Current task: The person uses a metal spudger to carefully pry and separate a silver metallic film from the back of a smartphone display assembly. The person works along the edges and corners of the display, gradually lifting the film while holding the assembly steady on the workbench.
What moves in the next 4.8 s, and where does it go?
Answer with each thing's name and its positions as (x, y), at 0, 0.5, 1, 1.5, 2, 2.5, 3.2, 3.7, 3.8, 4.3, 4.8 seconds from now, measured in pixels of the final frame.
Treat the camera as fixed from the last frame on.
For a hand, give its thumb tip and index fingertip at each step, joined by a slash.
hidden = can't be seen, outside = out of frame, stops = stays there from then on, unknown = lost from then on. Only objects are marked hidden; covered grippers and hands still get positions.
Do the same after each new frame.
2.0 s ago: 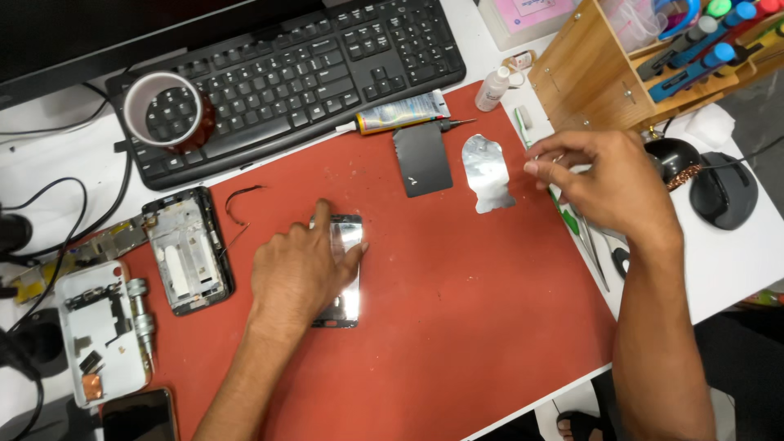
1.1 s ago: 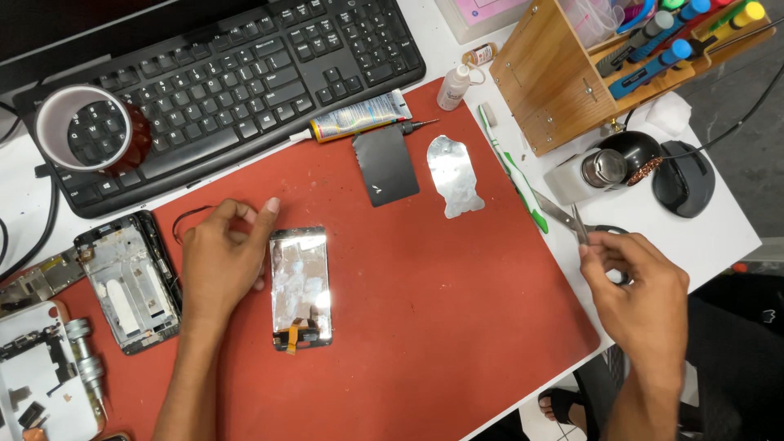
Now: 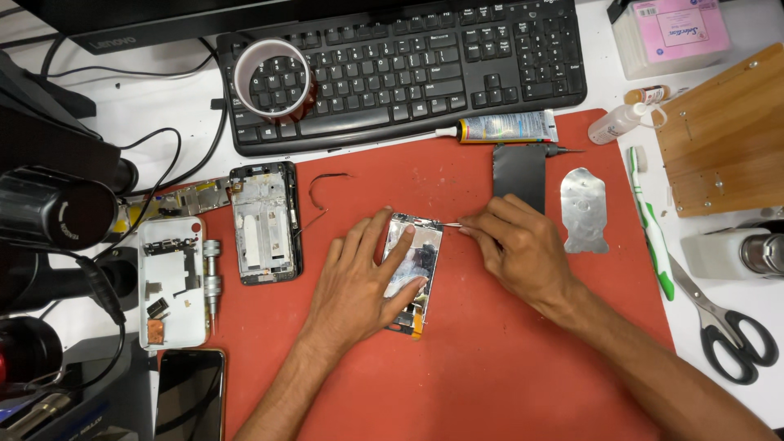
left hand: (422, 278)/(413, 230) (427, 281)/(420, 234) (427, 281)/(420, 236) (427, 281)/(423, 239) stops
right hand: (465, 223)/(462, 229) (467, 225)/(465, 230) (467, 227)/(465, 240) (471, 228)/(465, 238) (465, 218)/(464, 224) (466, 228)/(467, 240) (465, 229)/(462, 245) (468, 230)/(471, 246) (466, 229)/(469, 246) (461, 224)/(464, 239) (462, 234)/(464, 237)

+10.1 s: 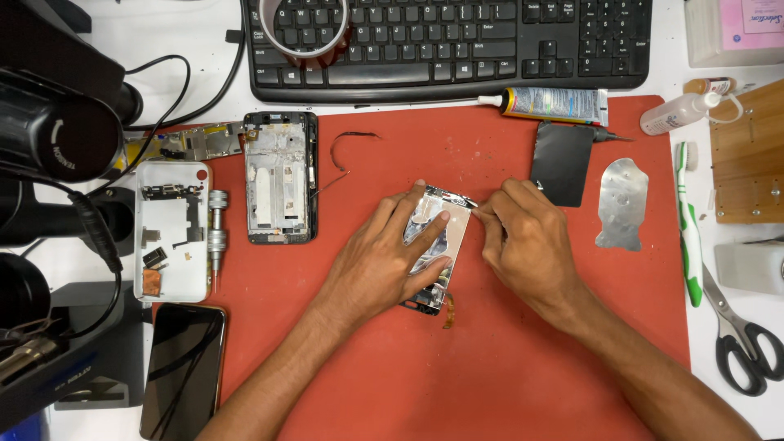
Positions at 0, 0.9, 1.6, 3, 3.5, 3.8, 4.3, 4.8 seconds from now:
smartphone display assembly with silver film backing: (432, 249) (432, 248) (432, 248) (429, 250) (430, 249) (427, 251) (429, 231) (405, 213)
metal tweezers (pry tool): (478, 206) (481, 207) (455, 238) (477, 196) (479, 197) (485, 190) (488, 202) (483, 227)
left hand: (445, 256)/(445, 220) (445, 256)/(445, 220) (428, 235)/(437, 234) (442, 246)/(418, 202) (440, 245)/(417, 202) (437, 244)/(420, 199) (470, 287)/(442, 211) (406, 247)/(448, 219)
right hand: (481, 207)/(484, 219) (477, 205)/(479, 208) (457, 235)/(453, 235) (477, 194)/(473, 201) (478, 192)/(477, 196) (483, 187)/(480, 184) (493, 198)/(496, 202) (486, 215)/(488, 226)

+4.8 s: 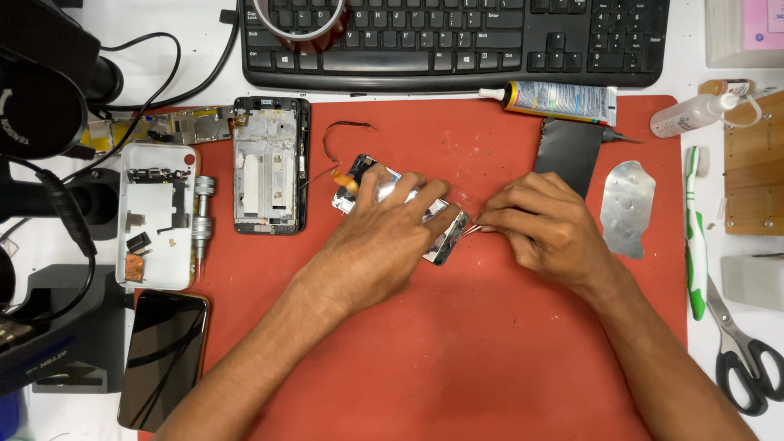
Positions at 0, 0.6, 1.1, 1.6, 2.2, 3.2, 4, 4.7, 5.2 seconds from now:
metal tweezers (pry tool): (479, 228) (470, 237) (474, 231) (469, 237) (469, 239) (479, 226) (476, 217) (475, 232) (470, 265)
left hand: (399, 245)/(443, 218) (436, 262)/(456, 211) (438, 262)/(457, 212) (438, 263)/(457, 215) (433, 263)/(455, 210) (457, 254)/(453, 197) (457, 242)/(441, 181) (459, 244)/(440, 181) (471, 281)/(439, 178)
right hand: (483, 215)/(484, 226) (487, 217)/(479, 240) (491, 212)/(483, 236) (490, 217)/(479, 241) (490, 216)/(473, 234) (490, 210)/(483, 223) (482, 209)/(479, 213) (498, 214)/(480, 229) (483, 241)/(477, 261)

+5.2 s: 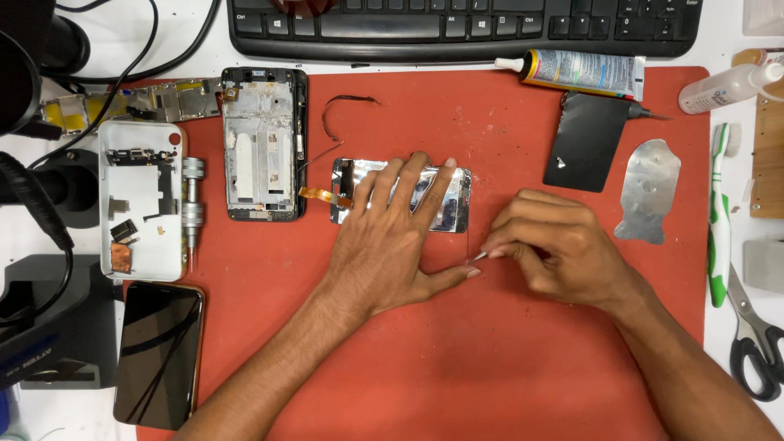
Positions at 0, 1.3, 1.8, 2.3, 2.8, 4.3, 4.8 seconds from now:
metal tweezers (pry tool): (483, 255) (484, 239) (491, 209) (489, 205) (488, 213) (483, 211) (491, 212)
left hand: (481, 270)/(448, 160) (436, 225)/(443, 237) (435, 198)/(405, 221) (465, 233)/(440, 167) (463, 223)/(439, 173) (461, 223)/(435, 167) (461, 224)/(436, 166)
right hand: (496, 229)/(490, 250) (493, 230)/(483, 228) (495, 200)/(492, 205) (498, 195)/(493, 203) (516, 193)/(491, 210) (511, 202)/(495, 215) (517, 209)/(496, 215)

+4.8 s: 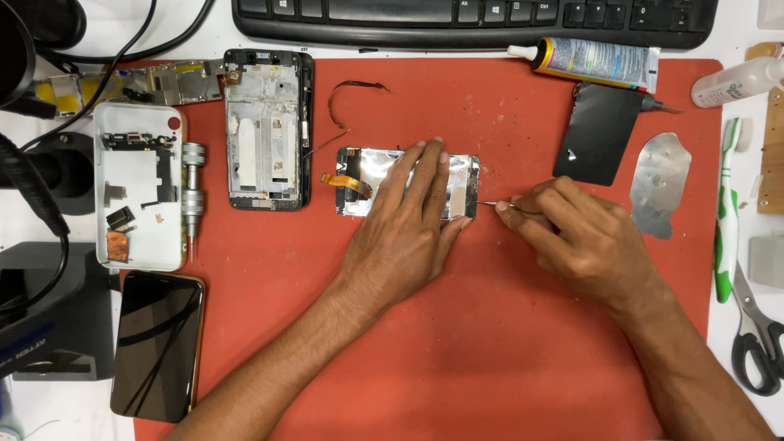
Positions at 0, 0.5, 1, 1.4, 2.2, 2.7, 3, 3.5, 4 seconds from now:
left hand: (469, 216)/(445, 156) (468, 217)/(445, 155) (466, 216)/(444, 155) (467, 217)/(445, 156) (465, 217)/(444, 156) (464, 216)/(443, 153) (452, 219)/(445, 156) (445, 210)/(452, 155) (448, 210)/(453, 162)
right hand: (528, 201)/(506, 207) (539, 194)/(509, 190) (516, 195)/(517, 196) (529, 190)/(533, 201) (534, 192)/(517, 195) (522, 205)/(521, 197) (520, 206)/(516, 194) (518, 194)/(526, 201) (508, 194)/(523, 181)

